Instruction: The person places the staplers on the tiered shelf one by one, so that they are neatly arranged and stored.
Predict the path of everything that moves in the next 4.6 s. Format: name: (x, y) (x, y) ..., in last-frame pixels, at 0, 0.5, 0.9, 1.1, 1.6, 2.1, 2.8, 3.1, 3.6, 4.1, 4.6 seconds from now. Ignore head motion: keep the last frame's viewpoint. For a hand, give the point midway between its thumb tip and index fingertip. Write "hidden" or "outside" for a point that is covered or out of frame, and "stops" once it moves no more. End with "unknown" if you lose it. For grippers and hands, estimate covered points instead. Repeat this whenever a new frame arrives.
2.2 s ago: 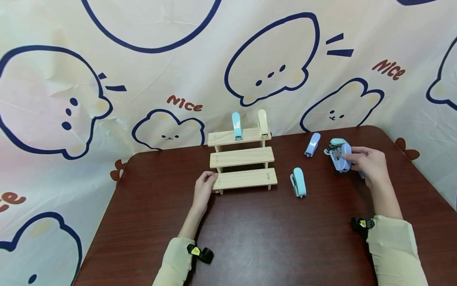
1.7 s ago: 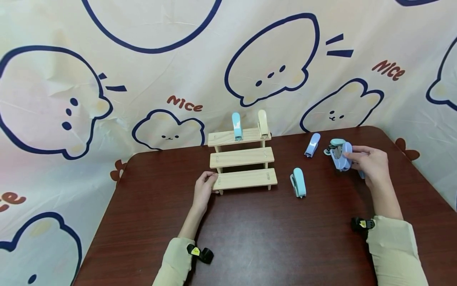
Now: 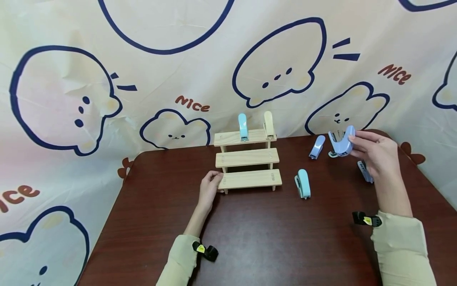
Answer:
periwinkle blue stapler: (343, 143) (338, 137) (327, 133) (322, 132) (310, 129) (297, 127) (269, 122) (257, 121) (239, 120) (225, 122) (221, 128)
right hand: (346, 134) (342, 127) (331, 123) (326, 122) (311, 119) (300, 115) (270, 111) (258, 111) (239, 111) (223, 115) (218, 121)

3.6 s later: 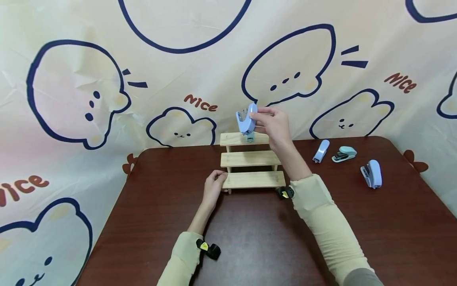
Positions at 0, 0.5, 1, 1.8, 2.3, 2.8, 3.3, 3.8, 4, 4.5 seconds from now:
periwinkle blue stapler: (247, 121) (233, 122) (228, 128) stops
right hand: (247, 112) (231, 115) (226, 121) (224, 125) (224, 125) (222, 126) (221, 128) (237, 121) (264, 128) (315, 144)

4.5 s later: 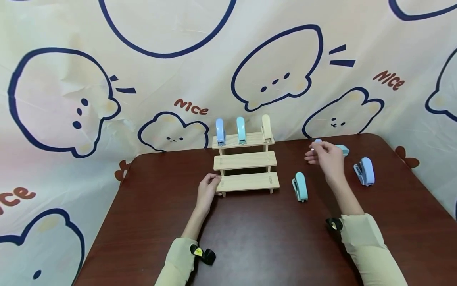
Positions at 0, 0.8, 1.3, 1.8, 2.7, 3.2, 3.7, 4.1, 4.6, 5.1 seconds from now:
right hand: (306, 144) (321, 146) (334, 146) (347, 146) (374, 146) (370, 154) (363, 160) stops

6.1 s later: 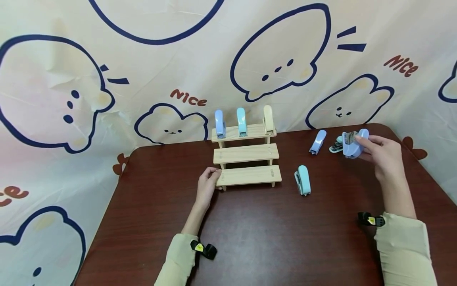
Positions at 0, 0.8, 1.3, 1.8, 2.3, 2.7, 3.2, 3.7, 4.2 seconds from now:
periwinkle blue stapler: (354, 145) (315, 133) (296, 135) (290, 141) (287, 144) (285, 144) (281, 147) stops
right hand: (353, 136) (317, 122) (297, 125) (288, 131) (285, 134) (283, 135) (278, 138) stops

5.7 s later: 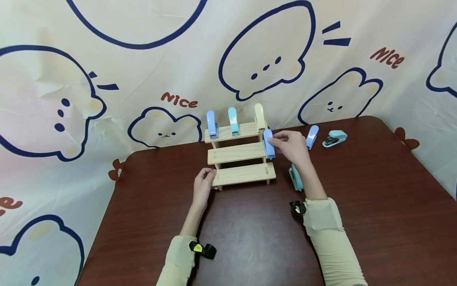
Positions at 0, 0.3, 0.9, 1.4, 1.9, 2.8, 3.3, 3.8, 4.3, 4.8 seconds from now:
periwinkle blue stapler: (311, 137) (311, 137) (311, 137) (310, 136) (305, 139) (301, 145) (305, 144) (312, 134) (310, 128) (305, 124)
right hand: (266, 139) (276, 135) (310, 130) (312, 132) (301, 135) (298, 146) (301, 144) (306, 132) (306, 122) (305, 117)

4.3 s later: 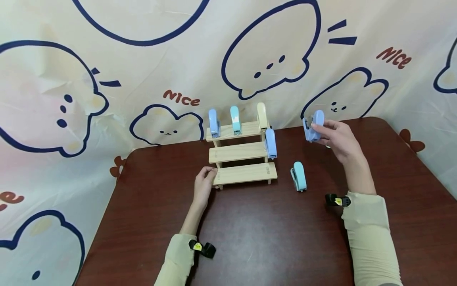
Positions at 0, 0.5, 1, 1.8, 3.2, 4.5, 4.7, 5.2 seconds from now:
periwinkle blue stapler: (313, 128) (310, 123) (302, 124) (290, 129) (268, 142) (253, 136) (251, 138) (246, 141)
right hand: (309, 122) (308, 117) (301, 119) (291, 121) (268, 134) (252, 130) (248, 133) (243, 137)

